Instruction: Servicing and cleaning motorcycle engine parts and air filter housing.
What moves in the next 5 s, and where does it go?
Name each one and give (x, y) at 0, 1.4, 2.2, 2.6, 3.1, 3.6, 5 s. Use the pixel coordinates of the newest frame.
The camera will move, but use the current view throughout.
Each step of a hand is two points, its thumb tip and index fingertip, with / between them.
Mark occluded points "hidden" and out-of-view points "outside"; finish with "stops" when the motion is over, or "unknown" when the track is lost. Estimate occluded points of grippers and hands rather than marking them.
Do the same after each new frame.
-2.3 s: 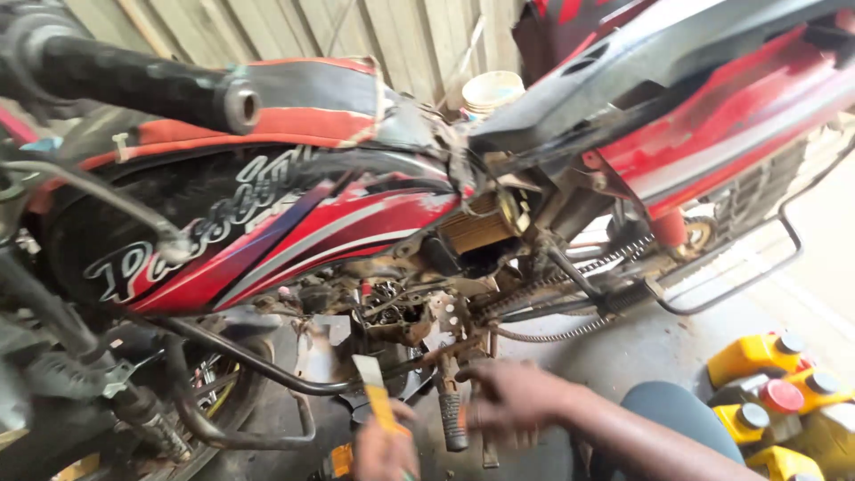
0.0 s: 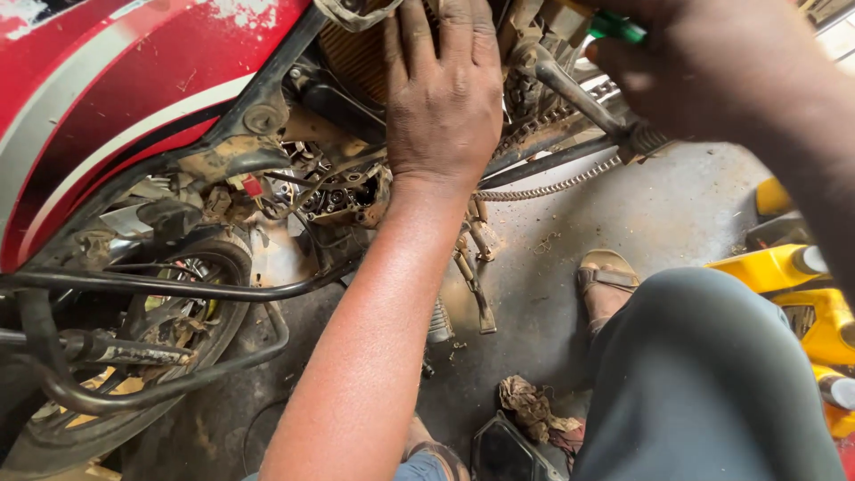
yellow screwdriver with green handle: (596, 16) (591, 10) (603, 15) (607, 19) outside outside hidden
cylindrical pleated air filter: (367, 56) (364, 62) (370, 57) (373, 61) (373, 64) (381, 70) (483, 17)
left hand: (474, 48)/outside (480, 51)/outside (486, 50)/outside (485, 48)/outside (488, 49)/outside (498, 48)/outside (88, 371)/(91, 377)
right hand: (596, 51)/(572, 4) (580, 39)/(583, 22) (595, 42)/outside (593, 43)/(590, 18) (597, 33)/outside (603, 20)/outside (616, 88)/(620, 64)

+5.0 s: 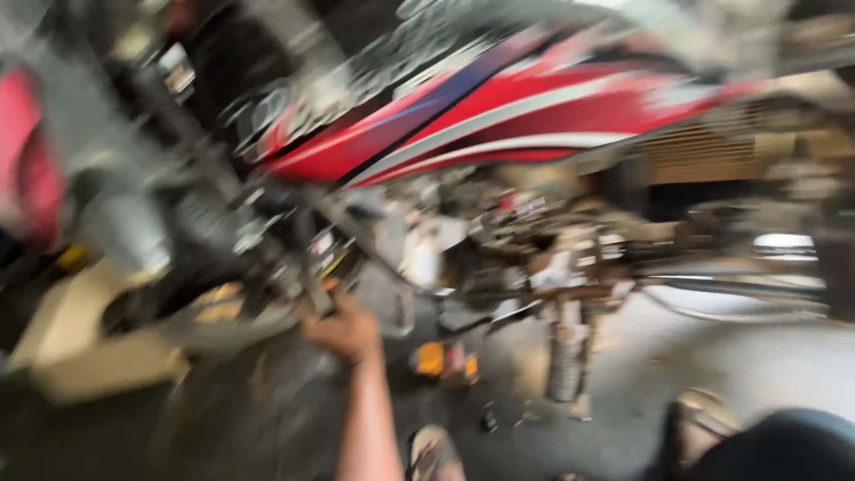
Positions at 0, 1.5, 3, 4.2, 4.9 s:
yellow screwdriver with green handle: hidden (794, 206) (770, 222) (777, 227) (754, 220)
cylindrical pleated air filter: (701, 150) (638, 209) (636, 211) (636, 187) (637, 181)
left hand: (332, 279)/(320, 284) (630, 232)/(636, 218) (670, 219)/(627, 208) (620, 217)/(588, 200) (658, 221)/(594, 173)
right hand: (806, 244)/(813, 227) (728, 248)/(777, 194) (756, 228)/(738, 223) (750, 220)/(738, 233) (697, 220)/(735, 213)

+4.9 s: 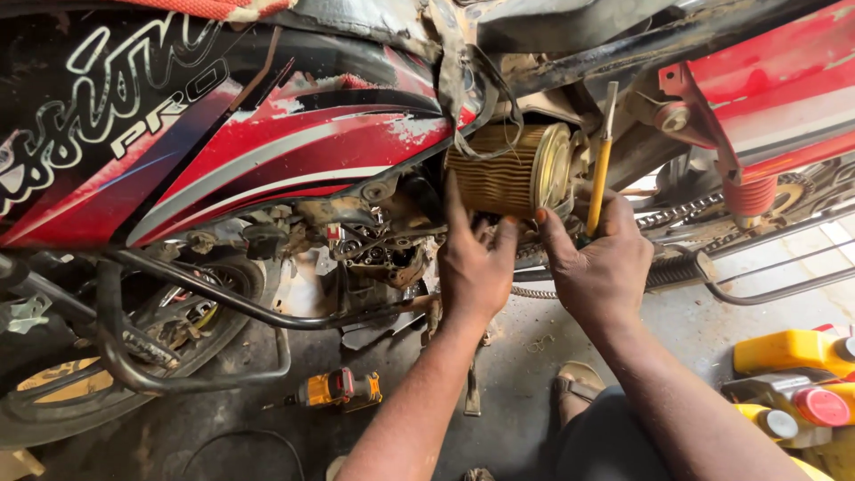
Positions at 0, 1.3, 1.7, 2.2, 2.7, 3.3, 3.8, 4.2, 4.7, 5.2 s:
yellow screwdriver with green handle: (596, 207) (557, 183) (567, 158) (578, 158) (590, 179) (612, 189) (594, 162) (601, 143) (600, 133) (608, 136)
cylindrical pleated air filter: (509, 170) (489, 158) (523, 138) (528, 131) (503, 144) (489, 141) (488, 138) (457, 147) (453, 143) (450, 144)
left hand: (513, 217)/(446, 173) (578, 220)/(518, 170) (516, 199)/(508, 138) (537, 159)/(525, 111) (540, 167)/(533, 123) (547, 169)/(534, 107) (550, 174)/(531, 104) (537, 163)/(523, 100) stops
right hand: (544, 213)/(580, 201) (536, 197)/(567, 151) (539, 166)/(572, 133) (543, 161)/(561, 158) (553, 175)/(571, 179) (619, 232)/(624, 194) (607, 223)/(605, 165) (633, 196)/(621, 148) (632, 189)/(612, 137) (651, 183)/(617, 140)

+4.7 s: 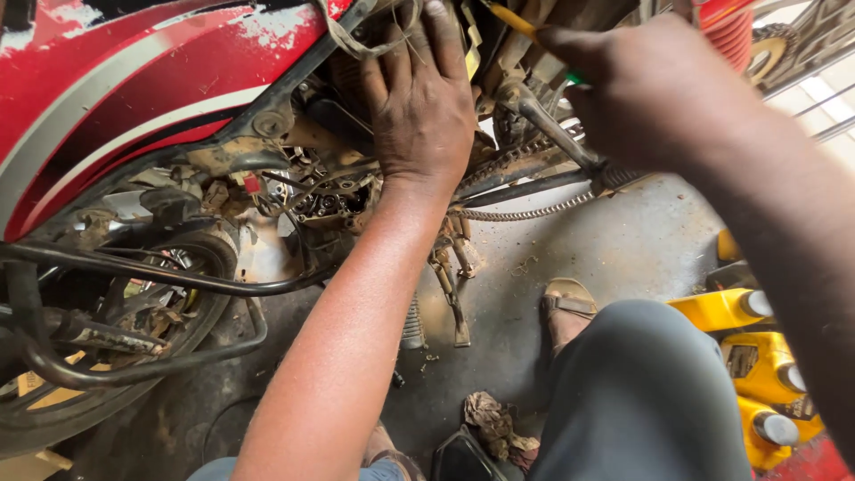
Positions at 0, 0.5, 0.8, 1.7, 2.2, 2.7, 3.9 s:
yellow screwdriver with green handle: (530, 29) (540, 31) (537, 24) (534, 35) (543, 33) (557, 31) (534, 38)
left hand: (475, 83)/outside (475, 82)/(430, 1) (481, 80)/outside (486, 85)/(438, 2) (487, 80)/outside (476, 64)/outside (459, 59)/outside
right hand: (576, 95)/(546, 34) (597, 84)/(551, 35) (612, 65)/(547, 39) (591, 106)/(545, 55) (585, 86)/(551, 40) (620, 56)/(557, 40) (575, 90)/(544, 44)

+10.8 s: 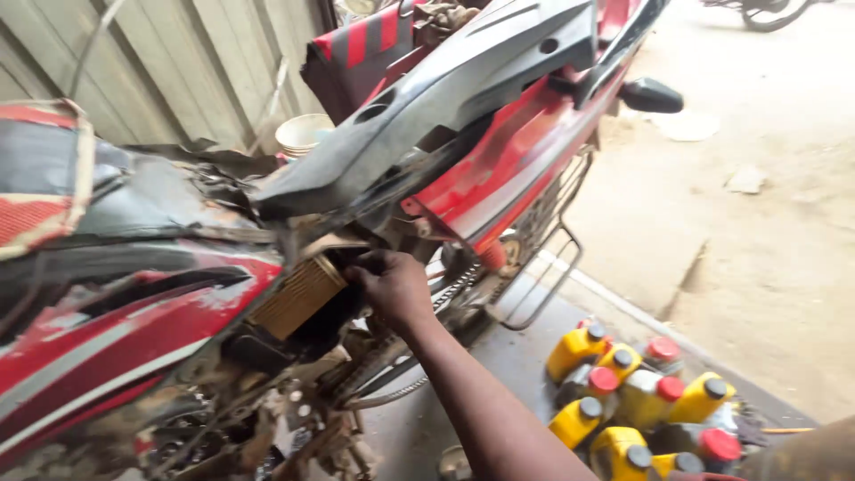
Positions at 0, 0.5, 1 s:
right hand: (356, 273)/(356, 265) (306, 469)/(289, 456) (323, 372)/(345, 378)

